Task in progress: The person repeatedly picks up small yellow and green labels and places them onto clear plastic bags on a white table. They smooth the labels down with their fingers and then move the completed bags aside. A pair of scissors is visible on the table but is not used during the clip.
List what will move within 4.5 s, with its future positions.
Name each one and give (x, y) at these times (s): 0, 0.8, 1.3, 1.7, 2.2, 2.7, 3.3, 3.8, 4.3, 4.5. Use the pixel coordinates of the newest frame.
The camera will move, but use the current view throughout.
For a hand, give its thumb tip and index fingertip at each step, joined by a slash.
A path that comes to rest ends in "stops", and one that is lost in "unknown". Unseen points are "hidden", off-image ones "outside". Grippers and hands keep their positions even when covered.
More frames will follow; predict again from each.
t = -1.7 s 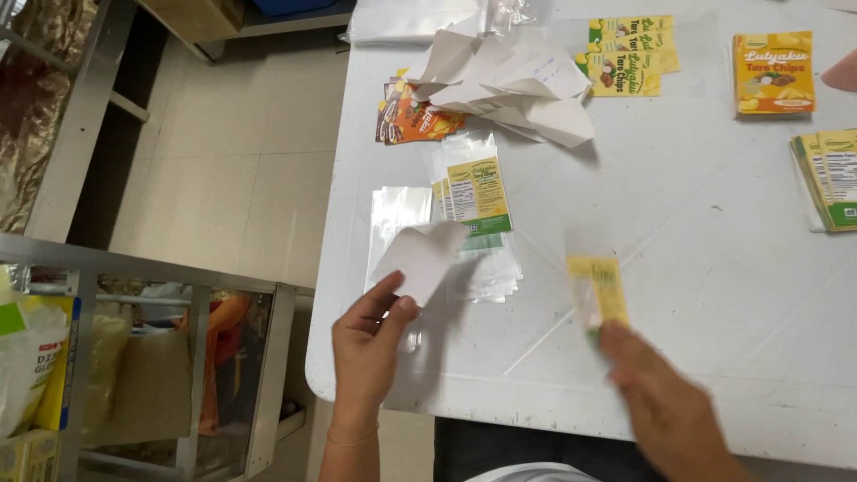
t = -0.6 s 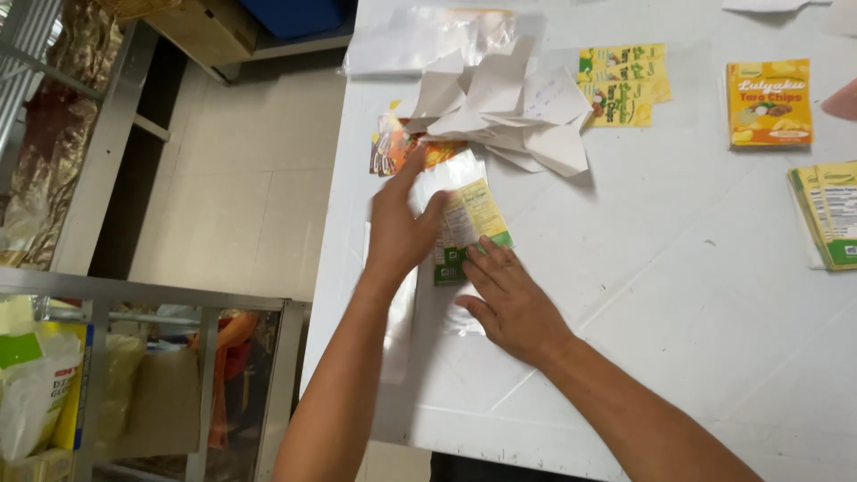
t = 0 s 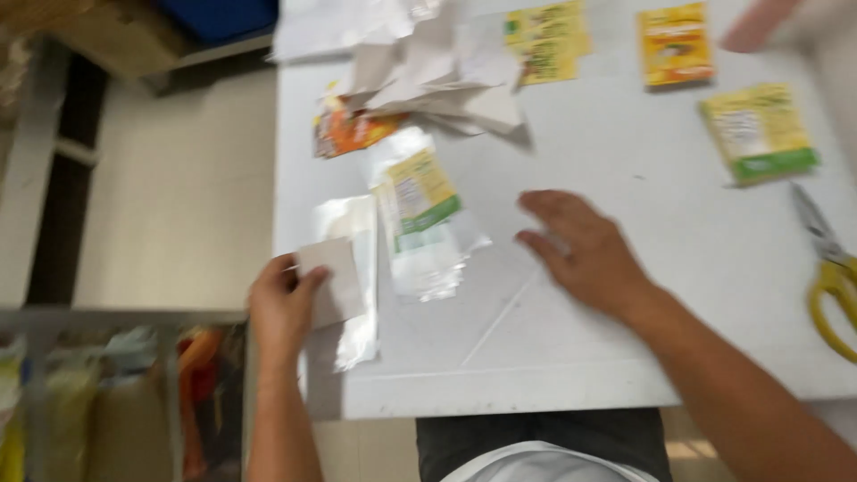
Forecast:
clear plastic bag with white band: (329, 281) (587, 271) (576, 266) (570, 273) (566, 262) stops
yellow-green taro chips label: (761, 131) (792, 122) (789, 127) (703, 207) (569, 329) (563, 350) (565, 360) (567, 355) (570, 337) (572, 334)
left hand: (327, 270)/(303, 257) (569, 281)/(565, 252) (546, 269)/(546, 231) (577, 279)/(554, 245) (570, 321)/(573, 322) (585, 332)/(575, 340) (595, 343)/(581, 355) (595, 335)/(587, 346) (598, 325)/(595, 332) (604, 325)/(600, 334)
right hand: (532, 231)/(528, 200) (833, 130)/(849, 128) (832, 130)/(850, 137) (736, 223)/(754, 228) (600, 356)/(597, 342) (608, 338)/(619, 318) (611, 346)/(631, 329) (614, 343)/(627, 325) (618, 328)/(632, 315) (623, 329)/(639, 315)

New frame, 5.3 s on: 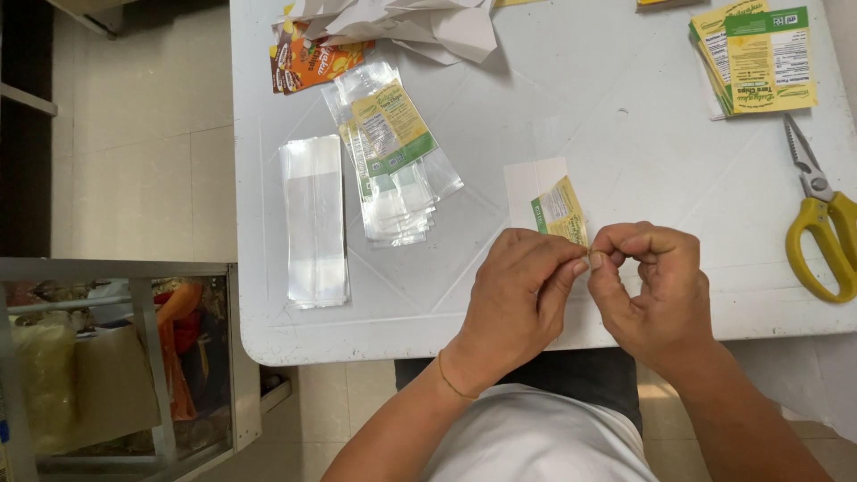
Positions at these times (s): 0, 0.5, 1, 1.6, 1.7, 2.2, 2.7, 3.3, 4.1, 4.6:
yellow-green taro chips label: (561, 220) (550, 231) (556, 273) (543, 216) (542, 211) stops
left hand: (579, 261)/(582, 262) (552, 261)/(557, 265) (543, 246)/(533, 223) (518, 212)/(504, 126) (516, 207)/(506, 120) (537, 212)/(528, 192) stops
right hand: (599, 263)/(631, 251) (599, 252)/(623, 243) (554, 284)/(546, 264) (551, 218)/(576, 216) (555, 218)/(578, 215) (562, 210)/(587, 209) (570, 205)/(586, 207) (564, 211)/(584, 217) stops

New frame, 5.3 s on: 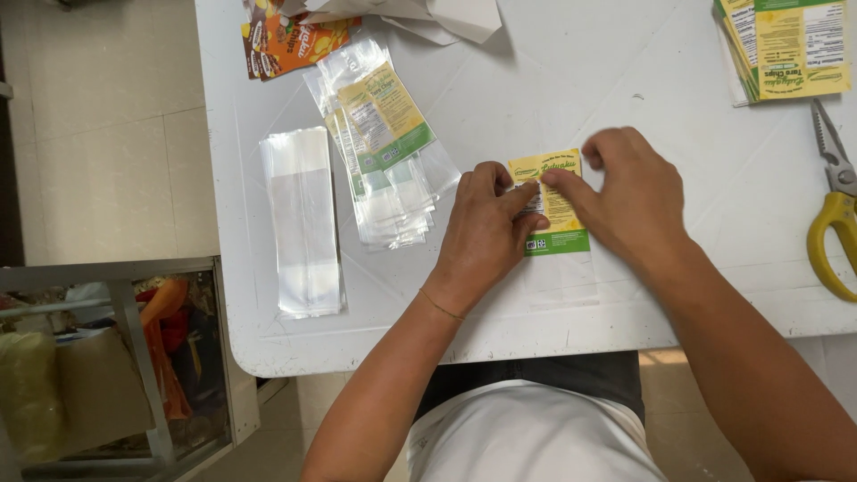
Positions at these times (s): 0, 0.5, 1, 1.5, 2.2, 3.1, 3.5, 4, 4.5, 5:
clear plastic bag with white band: (549, 204) (549, 204) (549, 204) (549, 204) (544, 220) (560, 296) (212, 232) (370, 161) stops
yellow-green taro chips label: (549, 204) (554, 207) (562, 183) (552, 208) (545, 223) (554, 305) (176, 253) (362, 167) (369, 159) (369, 159)
white backing paper: hidden hidden (539, 195) (452, 315) outside outside stops
clear plastic bag with white band: (301, 221) (301, 221) (301, 221) (301, 221) (301, 221) (301, 221) (301, 221) (301, 221) (301, 221) (380, 199)
left hand: (547, 217)/(534, 184) (519, 208)/(522, 168) (532, 204)/(496, 131) (418, 335)/(394, 329) outside (535, 364)/(552, 344) (178, 324)/(160, 303) (387, 242)/(386, 210) (297, 257)/(252, 233) (366, 254)/(334, 222)
right hand: (555, 171)/(590, 158) (570, 168)/(562, 167) (569, 172)/(559, 164) (529, 248)/(539, 212) (516, 324)/(504, 275) (639, 256)/(616, 228) (605, 261)/(594, 233) (587, 267)/(583, 240) (607, 239)/(605, 214) (796, 58)/(855, 39)

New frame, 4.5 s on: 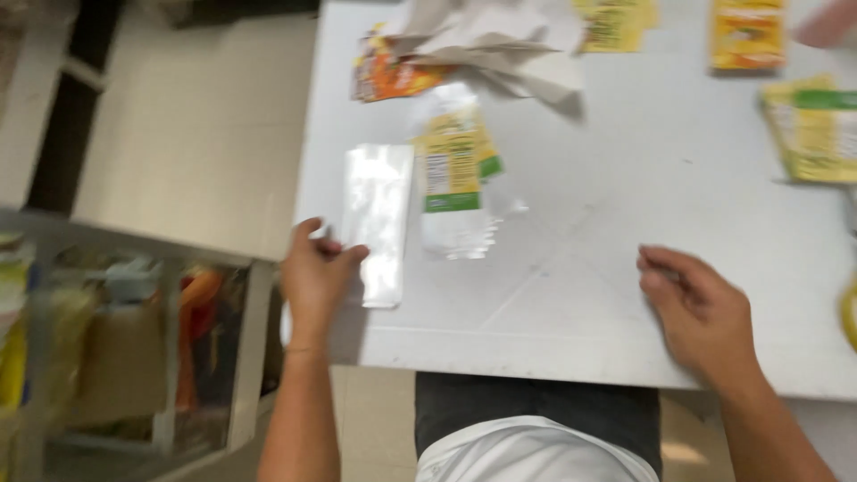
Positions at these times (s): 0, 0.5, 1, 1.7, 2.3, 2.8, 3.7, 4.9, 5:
clear plastic bag with white band: (379, 225) (461, 207) (599, 249) (609, 241) (604, 245) (604, 261) (612, 257) stops
yellow-green taro chips label: (825, 135) (830, 140) outside (626, 304) (518, 274) (523, 283) (582, 311) stops
left hand: (365, 253)/(329, 225) (442, 252)/(420, 219) (591, 292)/(588, 273) (605, 299)/(587, 303) (519, 275)/(507, 277) (523, 282)/(510, 283) (618, 301)/(584, 305) (619, 311)/(579, 316) (618, 310)/(579, 315)
right hand: (656, 276)/(655, 254) (830, 152)/outside outside (657, 305)/(660, 270) (539, 359)/(551, 299) (565, 374)/(553, 312) (625, 321)/(630, 301) (634, 322)/(658, 309) (635, 322)/(658, 310)

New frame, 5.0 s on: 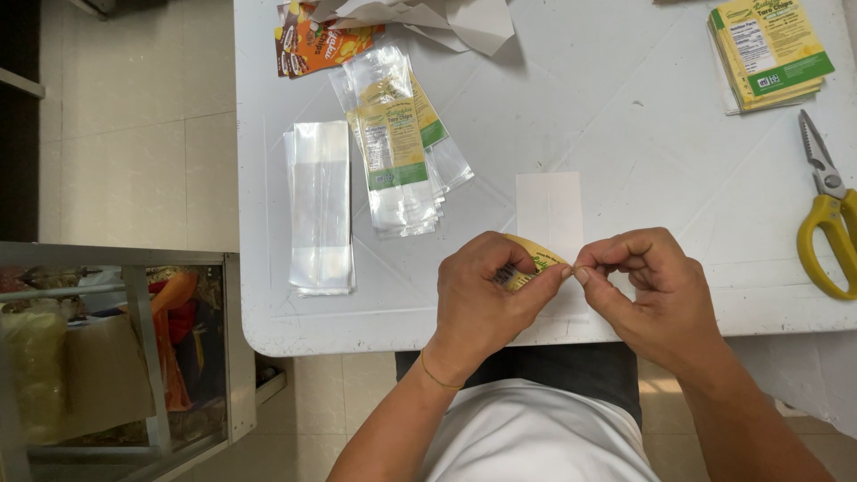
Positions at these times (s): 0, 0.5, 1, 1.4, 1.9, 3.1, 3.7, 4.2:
yellow-green taro chips label: (528, 269) (528, 267) (530, 265) (544, 233) (538, 230) (550, 284) (549, 268) (557, 278)
left hand: (562, 268)/(523, 278) (561, 265)/(523, 278) (564, 263)/(524, 275) (554, 259)/(549, 255) (561, 271)/(565, 269) (532, 278)/(538, 278) (559, 276)/(520, 220) (550, 272)/(534, 213)
right hand: (582, 278)/(603, 262) (580, 275)/(600, 260) (585, 271)/(616, 260) (597, 265)/(631, 247) (586, 271)/(618, 262) (579, 264)/(572, 268) (555, 286)/(546, 275) (566, 279)/(565, 271)

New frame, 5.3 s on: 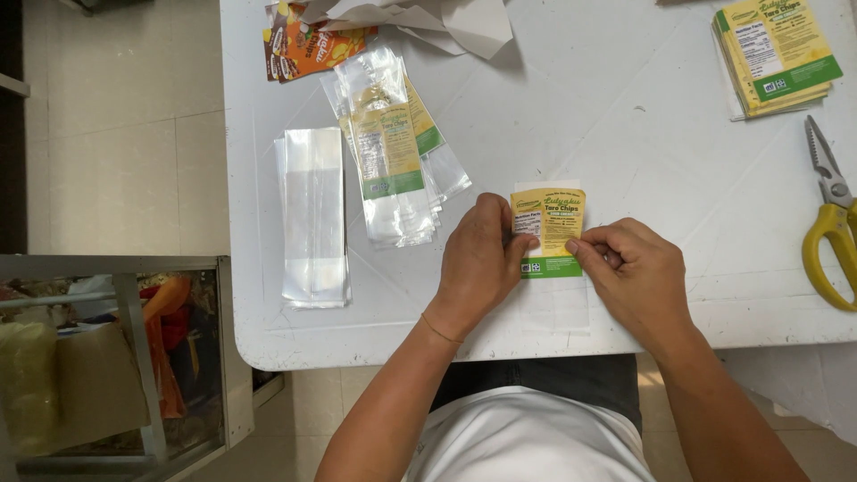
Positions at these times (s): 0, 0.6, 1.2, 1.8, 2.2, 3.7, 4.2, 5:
yellow-green taro chips label: (549, 233) (548, 230) (549, 229) (549, 230) (549, 230) (558, 254) (557, 250) (547, 219)
left hand: (534, 241)/(511, 223) (534, 245)/(530, 232) (537, 244)/(532, 230) (536, 246)/(531, 233) (541, 247)/(532, 238) (539, 249)/(542, 262) (544, 255)/(529, 224) (536, 228)/(525, 196)
right hand: (576, 242)/(582, 240) (580, 244)/(583, 243) (579, 243)/(584, 243) (581, 242)/(584, 243) (582, 239)/(583, 244) (576, 262)/(577, 248) (573, 265)/(582, 239) (570, 231)/(602, 205)

